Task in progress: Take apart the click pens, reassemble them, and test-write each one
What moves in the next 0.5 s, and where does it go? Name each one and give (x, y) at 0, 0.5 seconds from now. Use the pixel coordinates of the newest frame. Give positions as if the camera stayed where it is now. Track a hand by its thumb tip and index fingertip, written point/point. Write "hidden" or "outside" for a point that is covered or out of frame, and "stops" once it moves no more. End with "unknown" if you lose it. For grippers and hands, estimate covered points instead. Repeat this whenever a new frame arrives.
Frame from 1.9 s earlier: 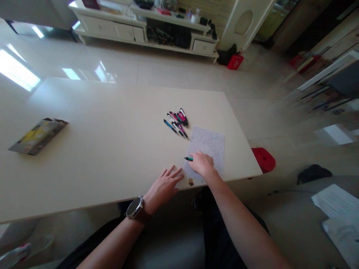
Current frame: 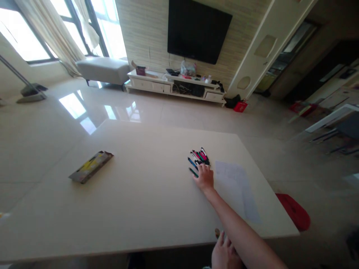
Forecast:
green click pen: (194, 173) (200, 177)
right hand: (195, 175)/(196, 167) (194, 163)/(198, 154)

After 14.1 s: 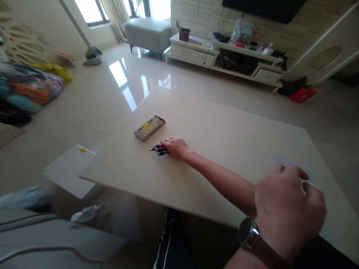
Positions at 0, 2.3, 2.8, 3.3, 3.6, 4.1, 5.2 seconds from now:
green click pen: hidden (173, 152) (173, 152) (173, 152) (173, 152) (187, 162) (327, 193)
left hand: (306, 185)/(308, 180) (283, 175)/(281, 171) (279, 172)/(280, 171) (305, 181)/(306, 200) (302, 182)/(303, 201) (306, 189)/(306, 204) (266, 193)/(264, 191)
right hand: (165, 147)/(163, 147) (234, 122)/(231, 125) unknown

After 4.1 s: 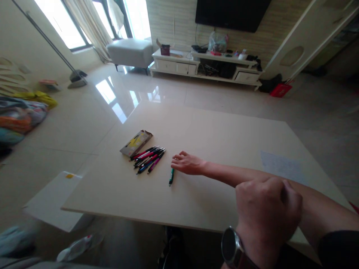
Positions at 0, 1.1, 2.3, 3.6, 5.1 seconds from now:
green click pen: (172, 175) (300, 187) (315, 193) (325, 196) (327, 197)
left hand: (284, 185)/(287, 201) (255, 193)/(254, 191) (260, 193)/(255, 194) (255, 190)/(252, 198) (260, 194)/(255, 194)
right hand: (176, 166)/(175, 167) (256, 187)/(254, 190) (273, 186)/(277, 201) (274, 191)/(271, 192) (273, 191)/(271, 191)

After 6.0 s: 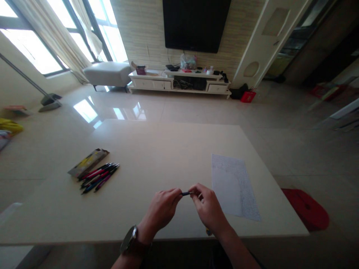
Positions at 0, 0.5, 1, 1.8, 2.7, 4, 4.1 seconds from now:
green click pen: (183, 194) (185, 192) (183, 190) (179, 190) (183, 189) (182, 185) (183, 186)
small silver pen tip cone: hidden hidden hidden (190, 188) (194, 187) (213, 193) (211, 188)
left hand: (181, 195)/(179, 203) (184, 194)/(182, 200) (185, 192)/(183, 192) (182, 191)/(180, 192) (185, 191)/(185, 191) (182, 188)/(181, 189) (182, 188)/(181, 189)
right hand: (191, 192)/(188, 197) (191, 190)/(189, 190) (192, 187)/(193, 187) (191, 188)/(192, 193) (195, 186)/(195, 189) (208, 195)/(212, 194) (208, 189)/(211, 190)

